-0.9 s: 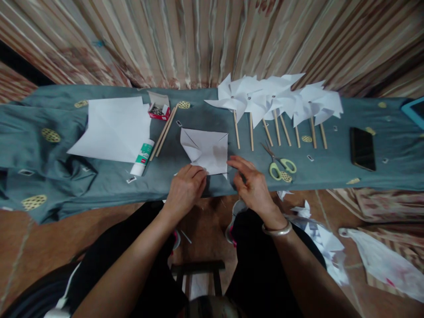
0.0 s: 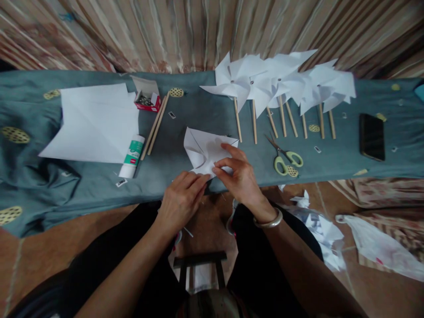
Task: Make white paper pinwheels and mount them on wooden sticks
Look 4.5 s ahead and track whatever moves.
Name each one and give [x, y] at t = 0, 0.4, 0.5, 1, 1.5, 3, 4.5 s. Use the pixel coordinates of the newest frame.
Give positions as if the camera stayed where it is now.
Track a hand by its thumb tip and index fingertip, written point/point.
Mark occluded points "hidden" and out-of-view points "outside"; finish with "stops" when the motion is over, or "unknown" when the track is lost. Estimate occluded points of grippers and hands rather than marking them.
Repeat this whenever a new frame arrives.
white paper pinwheel: [208, 157] [208, 157] [208, 157] [208, 156] [208, 157] [206, 157] [200, 154]
right hand: [215, 168]/[215, 171] [214, 167]/[215, 169] [215, 166]/[214, 169] [215, 167]/[215, 169] [215, 168]/[206, 162] [210, 172]/[196, 159] [242, 161]/[229, 143]

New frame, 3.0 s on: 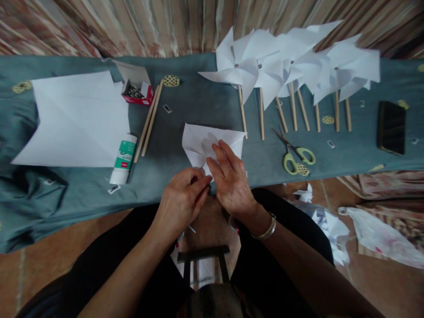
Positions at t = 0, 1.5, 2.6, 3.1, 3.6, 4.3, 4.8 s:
right hand: [212, 174]/[197, 160] [248, 161]/[234, 140] [232, 186]/[225, 188] [228, 177]/[224, 177] [215, 166]/[214, 168] [208, 162]/[207, 164] [208, 162]/[209, 164]

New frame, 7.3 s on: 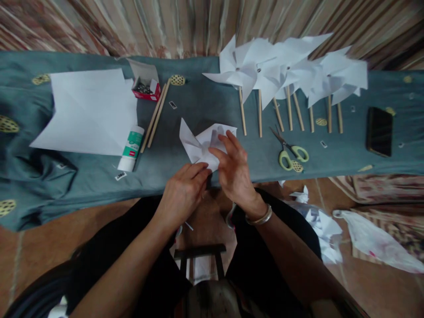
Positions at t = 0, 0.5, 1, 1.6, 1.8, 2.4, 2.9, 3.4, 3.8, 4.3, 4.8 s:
left hand: [206, 179]/[212, 171] [190, 169]/[199, 164] [214, 181]/[216, 168] [208, 175]/[213, 170] [204, 176]/[209, 171] [202, 180]/[206, 177] [209, 179]/[215, 166] [209, 178]/[213, 167] [209, 177]/[213, 167] stops
right hand: [221, 160]/[207, 146] [241, 150]/[232, 132] [241, 155]/[232, 139] [244, 162]/[230, 151] [242, 163]/[230, 149] [233, 166]/[227, 165] [219, 157]/[214, 156] [216, 155]/[211, 153] [221, 155]/[209, 152] [221, 157]/[203, 144] [219, 155]/[204, 143]

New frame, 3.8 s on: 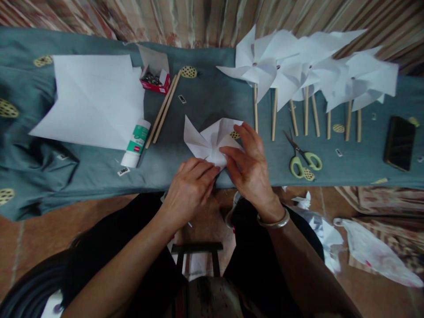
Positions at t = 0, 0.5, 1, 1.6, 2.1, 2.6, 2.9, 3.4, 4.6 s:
left hand: [216, 179]/[221, 169] [215, 177]/[220, 168] [214, 177]/[220, 168] [213, 177]/[220, 168] [213, 177]/[219, 167] [213, 176]/[219, 167] [213, 176]/[220, 167] [213, 175]/[220, 167] [188, 165]/[190, 151]
right hand: [231, 156]/[219, 153] [230, 159]/[213, 144] [228, 157]/[214, 143] [230, 159]/[215, 152] [230, 158]/[215, 153] [228, 158]/[217, 154] [228, 159]/[215, 155] [221, 160]/[209, 149] [224, 162]/[212, 154]

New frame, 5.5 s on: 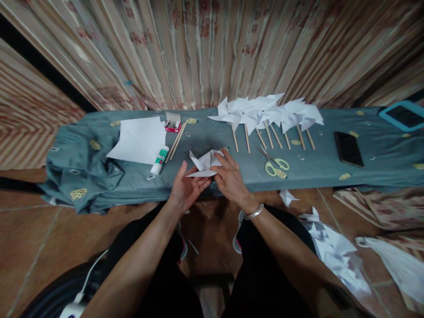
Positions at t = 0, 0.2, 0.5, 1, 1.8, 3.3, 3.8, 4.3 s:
white paper pinwheel: [207, 166] [207, 167] [206, 168] [205, 168] [205, 169] [218, 175] stops
left hand: [188, 160]/[204, 165] [191, 160]/[203, 161] [203, 169]/[204, 169] [210, 170]/[206, 166] [209, 171]/[204, 165] [220, 179]/[215, 170] stops
right hand: [219, 174]/[208, 171] [219, 178]/[208, 170] [216, 188]/[208, 171] [213, 190]/[206, 172] [213, 191]/[206, 171] [216, 176]/[218, 171] stops

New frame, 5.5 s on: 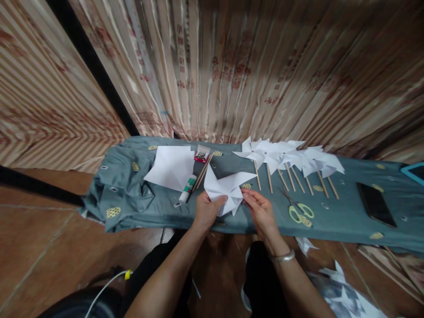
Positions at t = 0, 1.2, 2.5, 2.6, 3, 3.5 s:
white paper pinwheel: [225, 192] [168, 162] [169, 164] [169, 164] [168, 163] [182, 166]
small metal thumbtack: hidden hidden hidden hidden [199, 150] [219, 164]
left hand: [229, 196]/[224, 192] [169, 165]/[164, 163] [170, 165]/[166, 164] [170, 165]/[165, 164] [169, 166]/[165, 164] [184, 168]/[179, 166]
right hand: [243, 193]/[242, 191] [203, 156]/[200, 157] [203, 156]/[201, 156] [203, 155]/[201, 156] [202, 155]/[200, 156] [220, 163]/[222, 166]

